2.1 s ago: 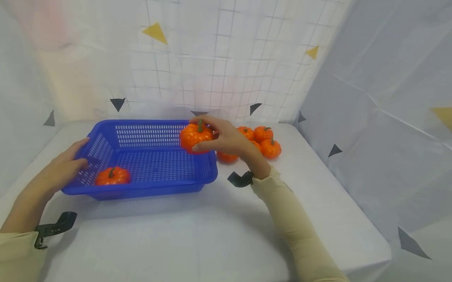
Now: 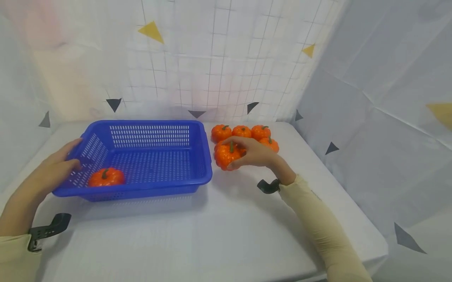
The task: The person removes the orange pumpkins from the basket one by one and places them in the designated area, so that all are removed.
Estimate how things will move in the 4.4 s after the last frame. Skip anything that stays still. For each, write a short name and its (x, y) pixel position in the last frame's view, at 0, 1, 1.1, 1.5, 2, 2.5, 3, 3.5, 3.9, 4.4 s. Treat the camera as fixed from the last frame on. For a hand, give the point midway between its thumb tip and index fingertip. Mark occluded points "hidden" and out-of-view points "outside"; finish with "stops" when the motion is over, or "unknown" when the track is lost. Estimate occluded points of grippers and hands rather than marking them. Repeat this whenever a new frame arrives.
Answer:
small orange pumpkin: (229, 156) (229, 165) (229, 166) (230, 170) stops
right hand: (229, 157) (231, 165) (231, 166) (232, 171) (233, 170) (236, 167) (225, 153) (188, 146) (159, 145) (126, 155)

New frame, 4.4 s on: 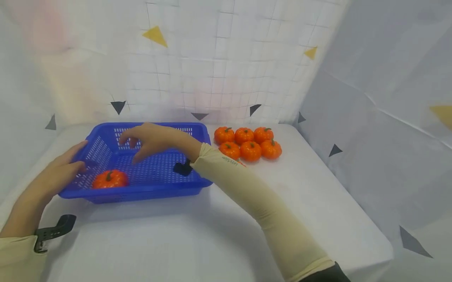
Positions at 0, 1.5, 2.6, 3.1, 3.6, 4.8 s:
small orange pumpkin: (111, 181) (112, 181) (120, 169) (122, 165) (124, 163) (126, 156)
right hand: (130, 157) (113, 181) (117, 174) (120, 170) (121, 167) (124, 158)

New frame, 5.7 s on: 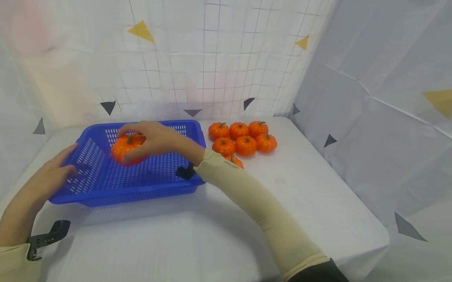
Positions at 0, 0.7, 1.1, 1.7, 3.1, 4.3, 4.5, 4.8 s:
small orange pumpkin: (129, 149) (149, 146) (162, 147) (185, 149) (245, 150) (257, 159) stops
right hand: (125, 150) (146, 145) (158, 146) (181, 146) (246, 151) (257, 159) stops

